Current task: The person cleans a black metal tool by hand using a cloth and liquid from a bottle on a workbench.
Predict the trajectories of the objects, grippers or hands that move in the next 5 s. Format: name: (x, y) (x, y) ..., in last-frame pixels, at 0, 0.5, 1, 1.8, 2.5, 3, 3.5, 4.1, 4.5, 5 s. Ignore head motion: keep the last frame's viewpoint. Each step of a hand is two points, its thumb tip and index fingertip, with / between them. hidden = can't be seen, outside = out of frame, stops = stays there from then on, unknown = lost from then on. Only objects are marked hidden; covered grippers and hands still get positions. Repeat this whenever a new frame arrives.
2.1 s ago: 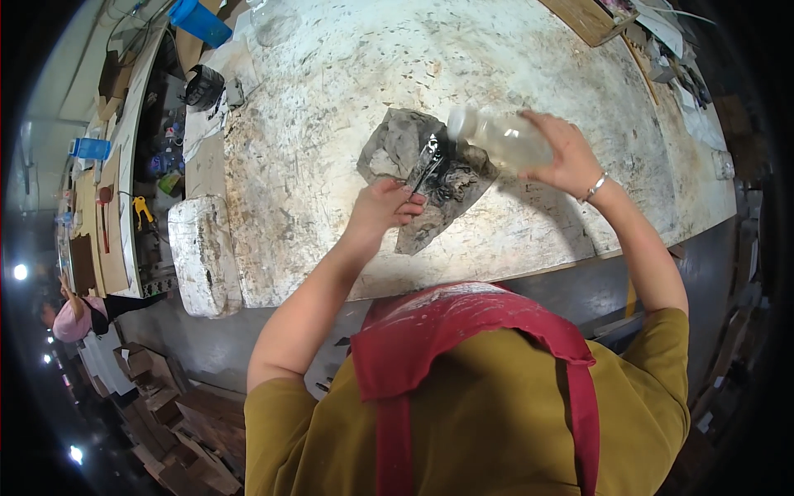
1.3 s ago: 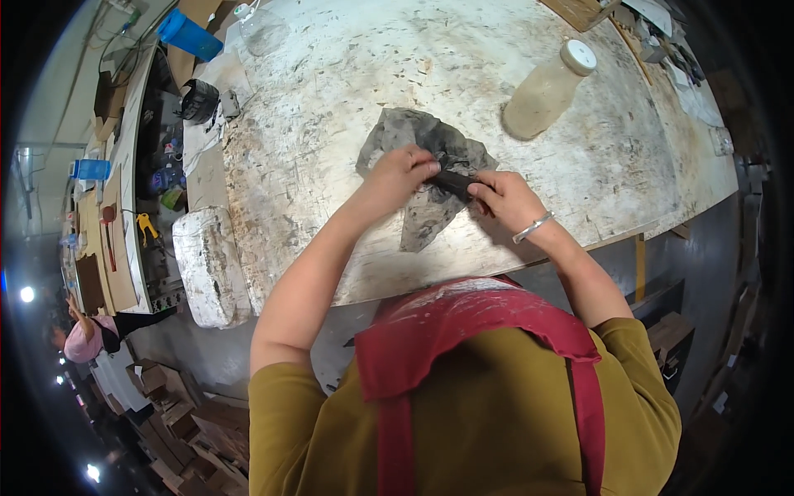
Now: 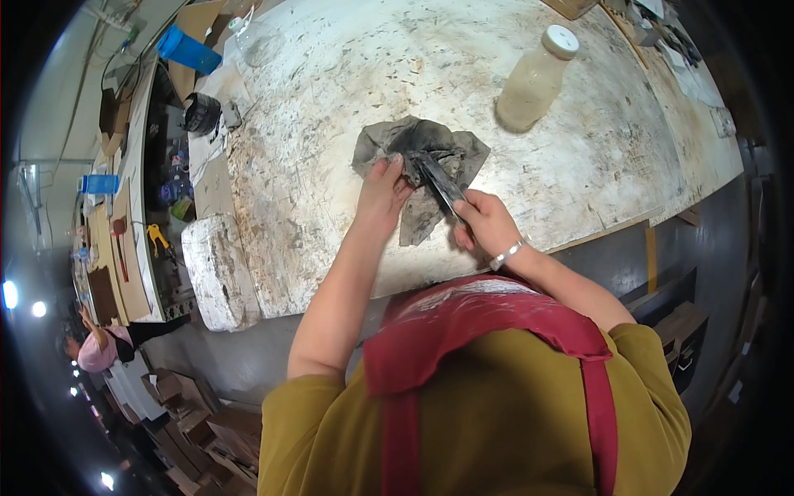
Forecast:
stained gray cloth: (419, 167) (424, 167) (420, 167) (417, 170) (415, 166) (397, 160) (397, 160) (391, 156) (385, 159) (380, 153)
black metal blade: (442, 190) (433, 193) (435, 171) (457, 166) (435, 173) (446, 146) (424, 196) (422, 187) (445, 228) (413, 185)
left hand: (399, 156)/(402, 159) (420, 158)/(411, 152) (409, 168)/(410, 164) (397, 161)/(407, 157) (417, 163)/(414, 161) (375, 161)/(393, 159) (404, 165)/(406, 170) (402, 172)/(412, 178) (387, 170)/(391, 175) (400, 166)/(409, 170)
right hand: (458, 204)/(459, 220) (444, 205)/(448, 220) (441, 172)/(444, 191) (468, 182)/(472, 202) (441, 188)/(447, 198) (457, 166)/(464, 189) (429, 196)/(436, 211) (427, 187)/(436, 207) (461, 239)/(470, 258) (433, 214)/(448, 203)

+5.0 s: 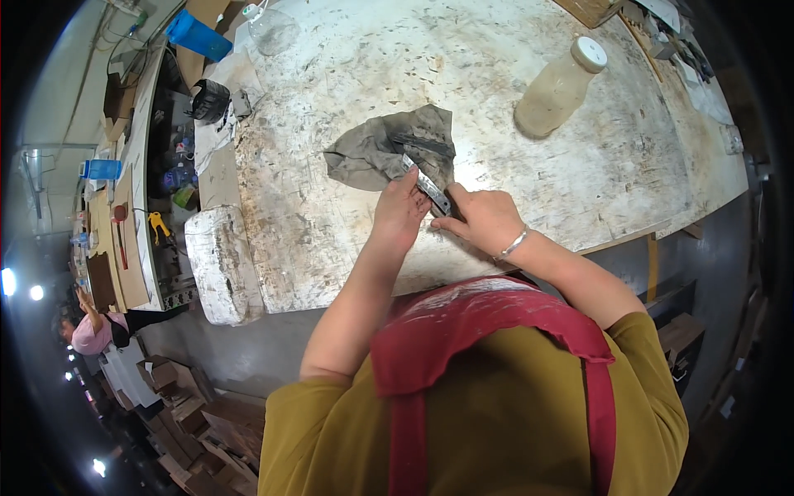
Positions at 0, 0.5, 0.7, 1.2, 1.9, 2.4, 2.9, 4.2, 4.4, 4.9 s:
black metal blade: (427, 186) (428, 171) (424, 180) (439, 200) (398, 176) (423, 148) (433, 174) (433, 195) (446, 215) (436, 190)
left hand: (414, 166)/(423, 170) (371, 169)/(391, 166) (392, 174)/(404, 175) (410, 171)/(415, 173) (415, 171)/(421, 173) (387, 151)/(415, 152) (400, 165)/(411, 161) (417, 183)/(425, 188) (400, 182)/(408, 181) (426, 182)/(431, 183)
right hand: (446, 217)/(461, 206) (445, 189)/(446, 201) (429, 184)/(434, 201) (453, 209)/(461, 226) (419, 154)/(427, 143) (448, 132)/(460, 138) (445, 178)/(451, 188) (442, 203)/(450, 208) (465, 226)/(474, 243) (441, 194)/(449, 198)

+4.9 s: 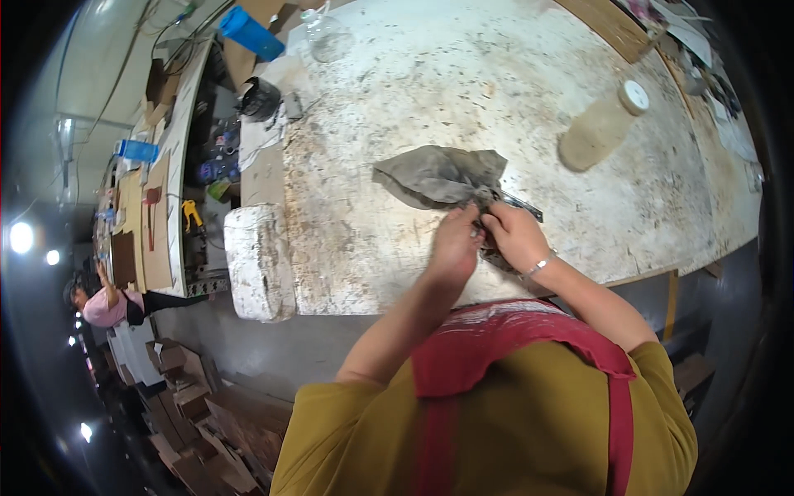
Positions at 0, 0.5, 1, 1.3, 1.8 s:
stained gray cloth: (447, 177) (457, 189) stops
black metal blade: (483, 215) (577, 210) (569, 198) stops
black metal blade: (520, 205) (520, 205) (520, 205) (519, 210) (506, 216)
left hand: (471, 205)/(475, 207) (437, 190)/(447, 188) (436, 248)/(445, 256) (477, 208)/(467, 212) (466, 227)/(466, 227)
right hand: (485, 218)/(491, 222) (587, 230)/(588, 243) (586, 206)/(588, 196) (539, 223)/(541, 215) (509, 226)/(515, 226)

